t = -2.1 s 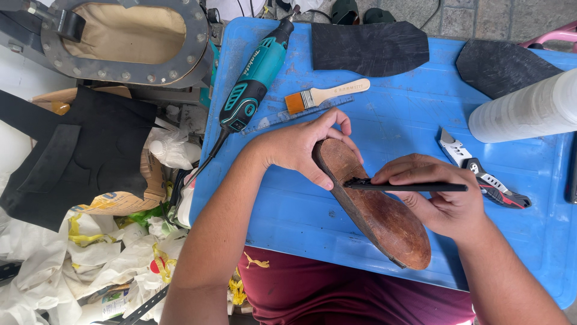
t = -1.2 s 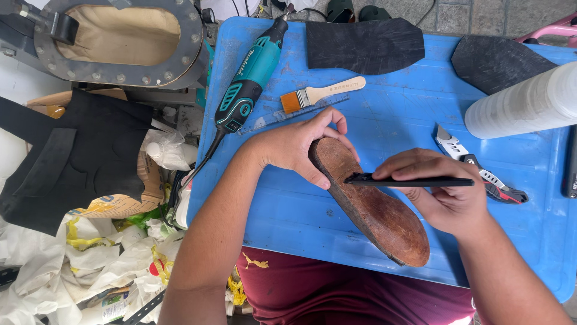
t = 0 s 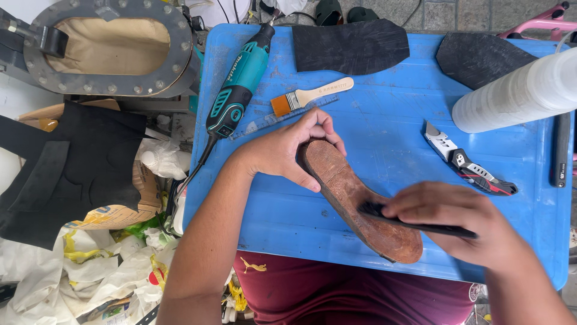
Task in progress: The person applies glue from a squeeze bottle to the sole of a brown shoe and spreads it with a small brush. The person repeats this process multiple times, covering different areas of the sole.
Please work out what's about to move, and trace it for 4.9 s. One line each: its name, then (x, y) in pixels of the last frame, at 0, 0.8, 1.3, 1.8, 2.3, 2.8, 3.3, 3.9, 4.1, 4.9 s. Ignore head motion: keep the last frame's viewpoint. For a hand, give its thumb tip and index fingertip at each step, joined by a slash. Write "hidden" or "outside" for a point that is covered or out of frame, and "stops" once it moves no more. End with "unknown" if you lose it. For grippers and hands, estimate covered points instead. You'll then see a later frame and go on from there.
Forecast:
brown shoe: (360, 202) (371, 183) (359, 166) (361, 156) stops
small black brush: (417, 224) (483, 196) (468, 211) (470, 145) (532, 166) (509, 164) (505, 167) (501, 171) (501, 174) (491, 191)
white glue squeeze bottle: (521, 93) (521, 93) (521, 93) (526, 89) (518, 123) (489, 123) (487, 124) (479, 129) (479, 131) (465, 151)
left hand: (316, 192)/(330, 134) (330, 160)/(334, 93) (330, 145)/(307, 118) (353, 117)/(357, 99) (350, 120)/(349, 115) (348, 120)/(343, 120) stops
right hand: (414, 227)/(404, 216) (482, 178)/(458, 167) (458, 193)/(421, 172) (552, 110)/(460, 92) (507, 146)/(523, 121) (472, 138)/(506, 118) (468, 138)/(505, 121) (461, 143)/(493, 121) (460, 146)/(492, 124) (453, 166)/(473, 143)

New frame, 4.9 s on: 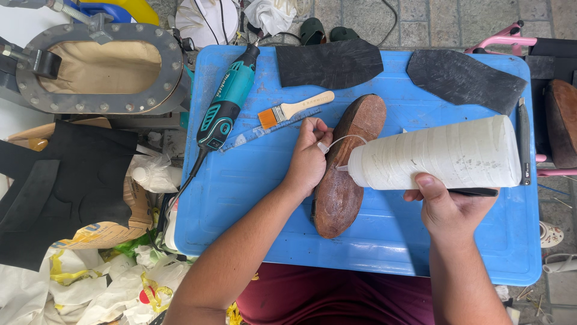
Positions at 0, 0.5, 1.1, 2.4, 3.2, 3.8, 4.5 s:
small black brush: (461, 191) (461, 198) (457, 208) (456, 201) (441, 178) (408, 154) (397, 173)
white glue squeeze bottle: (435, 156) (433, 163) (431, 176) (464, 155) (487, 94) stops
right hand: (426, 170)/(443, 149) (427, 178)/(440, 157) (425, 190)/(437, 169) (508, 155)/(473, 145) (486, 131)/(429, 130) (391, 153)/(398, 141) (383, 171)/(387, 161)

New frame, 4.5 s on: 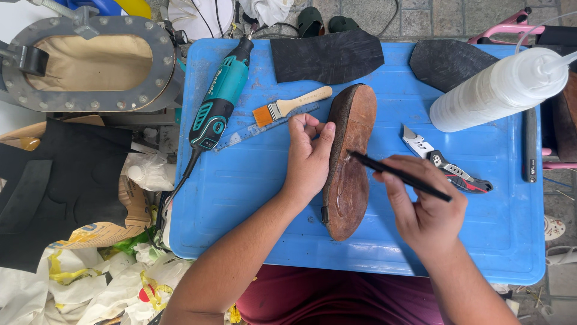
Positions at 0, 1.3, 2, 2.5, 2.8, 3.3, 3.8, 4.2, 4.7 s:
small black brush: (399, 176) (392, 183) (398, 204) (391, 197) (390, 189) (385, 221) (396, 198) (391, 214) (390, 229)
right hand: (384, 174)/(389, 163) (377, 182)/(382, 173) (383, 204)/(385, 194) (377, 194)/(381, 183) (377, 188)/(383, 176) (372, 217)/(376, 206) (380, 194)/(386, 186) (371, 209)/(376, 197) (372, 226)/(376, 213)

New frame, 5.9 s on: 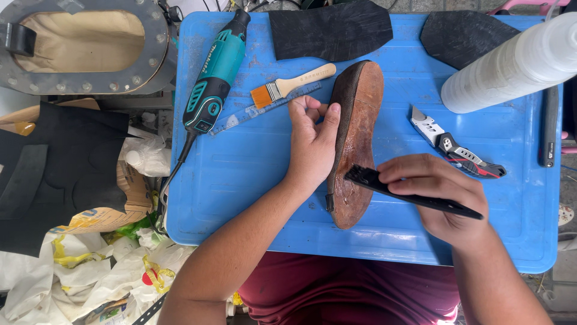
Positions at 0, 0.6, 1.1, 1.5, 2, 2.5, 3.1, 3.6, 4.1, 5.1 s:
small black brush: (413, 194) (387, 238) (396, 220) (387, 237) (406, 224) (401, 198) (396, 207) (394, 220) (399, 220) (390, 238)
right hand: (391, 188)/(393, 186) (374, 227)/(383, 217) (382, 212)/(389, 205) (368, 229)/(378, 221) (392, 218)/(399, 213) (394, 196)/(398, 186) (386, 202)/(387, 194) (382, 214)/(382, 205) (386, 217)/(382, 207) (379, 231)/(376, 221)

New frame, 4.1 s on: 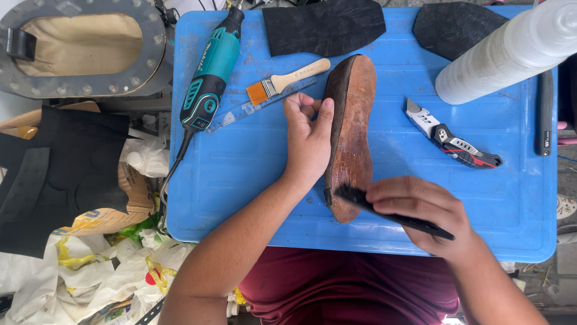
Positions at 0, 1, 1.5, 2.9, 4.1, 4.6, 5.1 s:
brown shoe: (350, 138) (348, 139) (348, 139) (349, 139) (334, 143) (306, 137) (318, 148)
small black brush: (395, 213) (386, 231) (396, 237) (423, 186) (538, 162) (457, 140) (461, 136)
white glue squeeze bottle: (508, 53) (508, 53) (508, 53) (508, 53) (508, 53) (508, 53) (482, 86)
left hand: (329, 104)/(314, 103) (328, 104)/(313, 101) (328, 102)/(313, 102) (328, 104)/(315, 104) (375, 210)/(297, 165) (315, 195)/(242, 146) (321, 199)/(270, 141)
right hand: (382, 211)/(378, 201) (375, 225)/(372, 215) (394, 242)/(380, 227) (418, 188)/(399, 183) (554, 157)/(549, 162) (552, 101)/(449, 81) (561, 84)/(497, 72)

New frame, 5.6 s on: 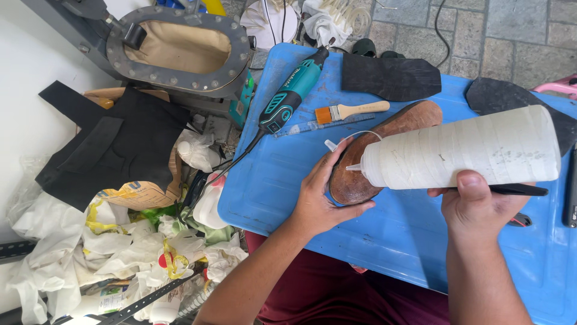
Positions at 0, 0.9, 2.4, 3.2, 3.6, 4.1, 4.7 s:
brown shoe: (374, 147) (372, 149) (377, 150) (380, 154) (386, 155) (388, 155) (391, 152)
small black brush: (499, 189) (494, 184) (488, 200) (485, 186) (499, 173) (498, 180) (451, 181)
white glue squeeze bottle: (461, 152) (456, 146) (445, 168) (484, 148) (544, 125) (556, 137) (556, 137)
left hand: (374, 208)/(345, 140) (372, 211)/(345, 141) (371, 209)/(343, 141) (371, 208)/(343, 141) (377, 210)/(352, 143) (376, 210)/(355, 145) (373, 205)/(356, 147)
right hand: (469, 174)/(476, 142) (455, 163)/(476, 130) (452, 184)/(468, 150) (515, 164)/(485, 150) (563, 142)/(523, 121) (553, 172)/(499, 143) (459, 190)/(445, 169)

